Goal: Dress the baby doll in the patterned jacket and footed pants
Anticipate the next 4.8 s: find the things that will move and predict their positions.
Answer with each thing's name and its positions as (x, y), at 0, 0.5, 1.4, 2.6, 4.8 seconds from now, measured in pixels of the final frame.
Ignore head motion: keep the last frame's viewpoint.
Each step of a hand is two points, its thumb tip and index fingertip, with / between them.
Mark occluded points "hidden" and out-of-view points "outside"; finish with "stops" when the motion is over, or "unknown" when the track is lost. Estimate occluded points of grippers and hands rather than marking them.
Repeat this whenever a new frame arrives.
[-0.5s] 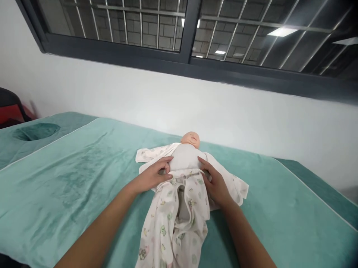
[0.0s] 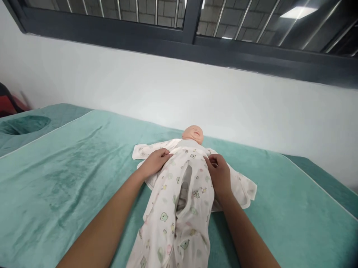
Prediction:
white patterned baby pants: (178, 207) (180, 211) (177, 212) (181, 199) (179, 209)
left hand: (173, 154)/(167, 160) (165, 175)/(170, 168) (169, 169)/(165, 163) (176, 142)/(175, 147) (160, 167)/(166, 170)
right hand: (205, 157)/(208, 162) (209, 176)/(206, 178) (207, 173)/(212, 172) (209, 150)/(208, 159) unknown

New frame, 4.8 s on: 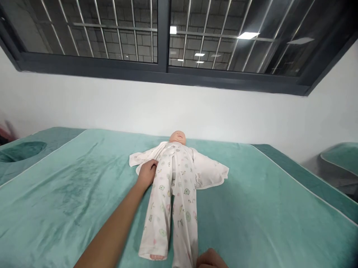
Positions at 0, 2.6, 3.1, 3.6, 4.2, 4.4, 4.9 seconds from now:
white patterned baby pants: (173, 198) (174, 191) (181, 192) (181, 194) (180, 204) stops
white patterned baby jacket: (201, 167) (201, 167) (201, 167) (201, 167) (201, 167) (203, 169) (185, 163)
left hand: (154, 167)/(159, 168) (158, 172)/(163, 174) (169, 181)/(173, 181) unknown

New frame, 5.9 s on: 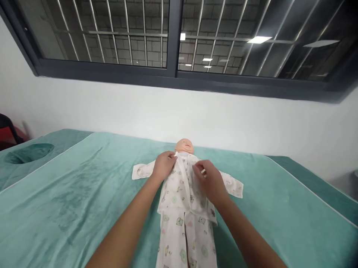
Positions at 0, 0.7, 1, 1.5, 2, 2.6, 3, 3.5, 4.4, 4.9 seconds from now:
left hand: (176, 158)/(177, 157) (185, 152)/(184, 155) (187, 151)/(188, 154) (186, 155)/(188, 157) (187, 155)/(187, 155) (188, 154)/(186, 153) (187, 155)/(186, 152) (186, 158)/(185, 152) (184, 159)/(185, 163) (187, 164)/(185, 167)
right hand: (194, 168)/(196, 172) (190, 151)/(189, 155) (191, 151)/(189, 154) (192, 157)/(191, 157) (191, 157)/(189, 156) (186, 159)/(185, 160) (187, 158)/(189, 156) (188, 157)/(188, 155) (190, 168)/(196, 171) (191, 162)/(190, 167)

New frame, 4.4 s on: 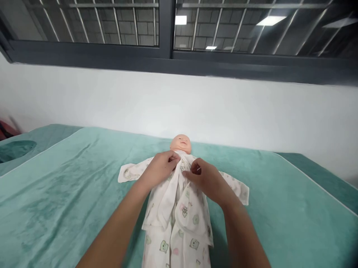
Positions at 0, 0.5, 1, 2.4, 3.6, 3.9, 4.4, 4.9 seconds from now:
left hand: (178, 160)/(180, 165) (182, 166)/(180, 170) (188, 160)/(188, 164) (189, 162)/(185, 162) (173, 185)/(173, 189) (182, 188)/(180, 189) (183, 184)/(182, 191) (186, 179)/(188, 182)
right hand: (186, 171)/(194, 175) (186, 164)/(186, 170) (190, 163)/(190, 165) (185, 169)/(184, 166) (184, 190)/(192, 197) (186, 180)/(189, 192) (190, 177)/(199, 190) (187, 178)/(194, 191)

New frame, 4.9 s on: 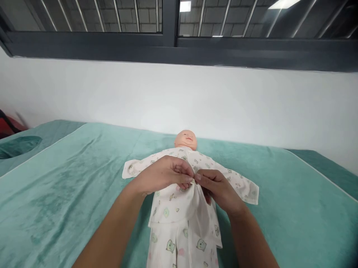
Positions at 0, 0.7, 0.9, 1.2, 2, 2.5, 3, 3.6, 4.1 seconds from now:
left hand: (194, 179)/(196, 182) (193, 180)/(191, 179) (195, 177)/(192, 179) (191, 181)/(190, 180) (191, 176)/(189, 179) (182, 214)/(175, 210) (158, 240)/(163, 239) (128, 166)/(123, 176) (121, 169)/(119, 169)
right hand: (194, 177)/(201, 191) (191, 184)/(194, 186) (188, 184)/(193, 184) (188, 185)/(194, 184) (191, 181)/(194, 181) (184, 206)/(196, 210) (213, 249)/(206, 247) (248, 182)/(249, 182) (247, 176)/(253, 178)

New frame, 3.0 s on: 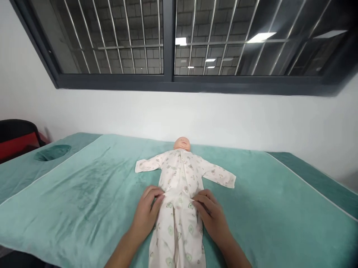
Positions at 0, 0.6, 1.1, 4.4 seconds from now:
white patterned baby jacket: (181, 173) (182, 179) (182, 180) (182, 176)
left hand: (163, 195)/(166, 199) (139, 162)/(136, 170) (134, 165)/(133, 165) (132, 166)/(133, 164)
right hand: (196, 201)/(192, 204) (228, 173)/(230, 174) (227, 169)/(234, 172) (197, 223)/(190, 206)

